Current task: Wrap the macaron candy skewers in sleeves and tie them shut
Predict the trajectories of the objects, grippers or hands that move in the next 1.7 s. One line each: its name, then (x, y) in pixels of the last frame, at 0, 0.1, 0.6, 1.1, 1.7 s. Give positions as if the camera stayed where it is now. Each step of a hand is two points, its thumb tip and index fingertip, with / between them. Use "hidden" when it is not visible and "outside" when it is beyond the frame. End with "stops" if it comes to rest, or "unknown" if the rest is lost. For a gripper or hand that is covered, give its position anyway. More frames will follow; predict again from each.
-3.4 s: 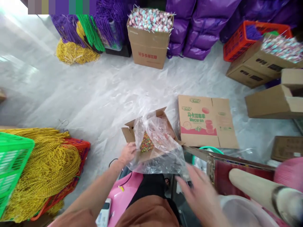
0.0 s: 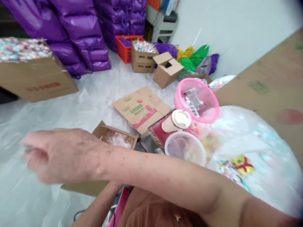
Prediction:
clear plastic bowl: (185, 150) (185, 150) (154, 151) (130, 175) hidden
right hand: (36, 154)/(35, 162) (91, 159)/(91, 172) unknown

